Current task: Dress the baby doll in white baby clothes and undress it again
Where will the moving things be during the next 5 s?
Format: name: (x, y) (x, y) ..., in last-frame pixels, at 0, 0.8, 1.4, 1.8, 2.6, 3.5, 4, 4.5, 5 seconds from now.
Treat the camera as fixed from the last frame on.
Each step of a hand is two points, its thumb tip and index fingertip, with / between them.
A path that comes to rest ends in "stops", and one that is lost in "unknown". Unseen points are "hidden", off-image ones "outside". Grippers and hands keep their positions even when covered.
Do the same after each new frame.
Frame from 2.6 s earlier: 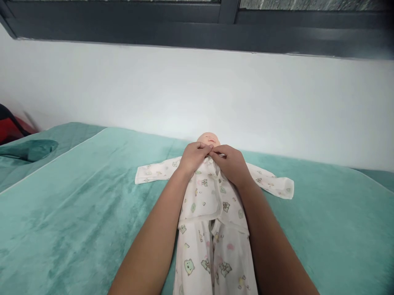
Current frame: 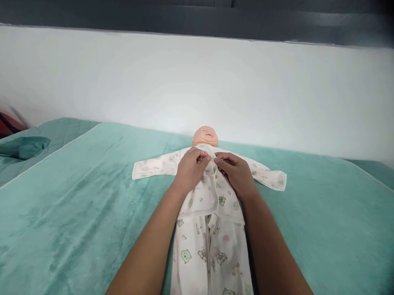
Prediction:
left hand: (209, 157)/(209, 164) (209, 154)/(207, 164) (209, 158)/(212, 160) (210, 160)/(211, 162) (210, 153)/(205, 161) (212, 172)/(207, 181) (218, 171)/(212, 179) (220, 170)/(213, 175) (215, 175)/(213, 173)
right hand: (216, 160)/(215, 160) (211, 165)/(215, 161) (216, 163)/(218, 158) (215, 162)/(215, 160) (215, 160)/(217, 158) (216, 176)/(224, 184) (214, 169)/(219, 180) (215, 180)/(216, 178) (215, 183)/(219, 177)

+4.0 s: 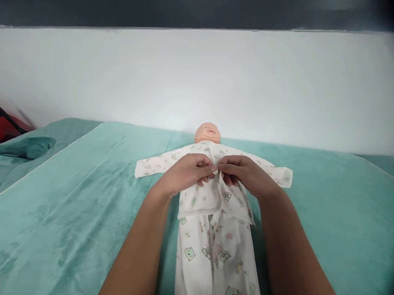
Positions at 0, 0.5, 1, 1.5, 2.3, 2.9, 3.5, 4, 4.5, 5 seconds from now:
left hand: (220, 168)/(214, 176) (222, 167)/(216, 173) (217, 172)/(215, 170) (215, 179)/(216, 178) (219, 158)/(223, 159) (214, 153)/(215, 142) stops
right hand: (217, 166)/(222, 177) (218, 177)/(218, 175) (217, 180)/(222, 174) (217, 171)/(216, 172) (217, 152)/(209, 148) (216, 152)/(214, 145) (215, 152)/(204, 146) (220, 151)/(215, 146) stops

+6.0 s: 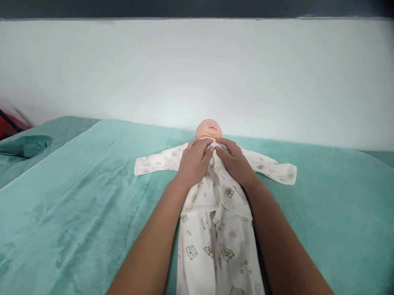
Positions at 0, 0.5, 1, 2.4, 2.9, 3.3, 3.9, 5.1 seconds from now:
left hand: (212, 148)/(215, 142) (213, 148)/(215, 143) (208, 146)/(211, 143) (203, 162)/(207, 156) (223, 192)/(212, 218) (203, 174)/(200, 201) (175, 240)/(176, 264) (151, 186)/(150, 168)
right hand: (217, 148)/(216, 141) (217, 148)/(214, 140) (218, 148)/(216, 140) (231, 207)/(229, 195) (234, 215)/(227, 215) (228, 229)/(227, 238) outside (287, 240)/(293, 222)

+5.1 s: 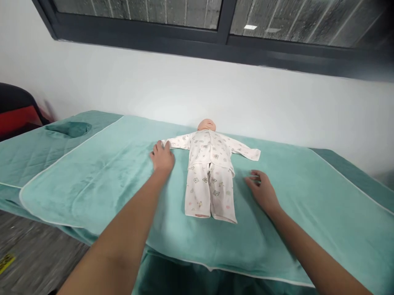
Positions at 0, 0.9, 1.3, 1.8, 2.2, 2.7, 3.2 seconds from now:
left hand: (170, 153)/(169, 143) (161, 144)/(161, 135) (155, 142)/(155, 135) (162, 138)/(160, 137) (172, 140)/(172, 138) (178, 144)/(173, 136) (174, 146)/(164, 139)
right hand: (247, 178)/(252, 173) (252, 145)/(253, 145) (249, 148)/(255, 139) (250, 149)/(256, 139) (238, 142)/(239, 135) (232, 145)/(232, 141) (245, 153)/(250, 149)

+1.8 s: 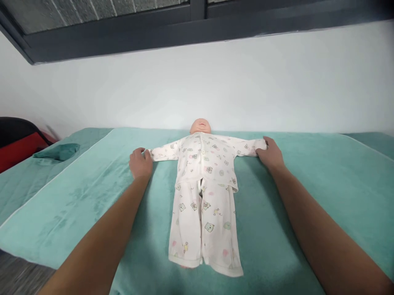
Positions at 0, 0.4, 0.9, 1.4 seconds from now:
left hand: (146, 152)/(145, 150) (157, 153)/(158, 150) (166, 156)/(161, 147) (161, 160)/(151, 151)
right hand: (259, 150)/(265, 136) (239, 145)/(241, 135) (232, 149)/(233, 143) (252, 157)/(258, 150)

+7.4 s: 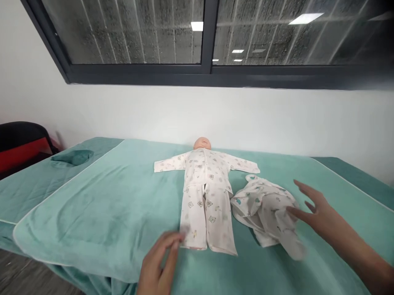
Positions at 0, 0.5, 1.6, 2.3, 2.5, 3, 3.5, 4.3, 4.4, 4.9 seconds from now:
left hand: (179, 244)/(185, 242) (201, 150)/(205, 148) (201, 150)/(203, 148) (201, 150)/(205, 147) (200, 151)/(203, 148) (201, 150)/(204, 147) (201, 151)/(206, 146) (201, 150)/(206, 148) (201, 150)/(205, 148) (203, 146)/(203, 151)
right hand: (284, 205)/(294, 183) (207, 150)/(206, 150) stops

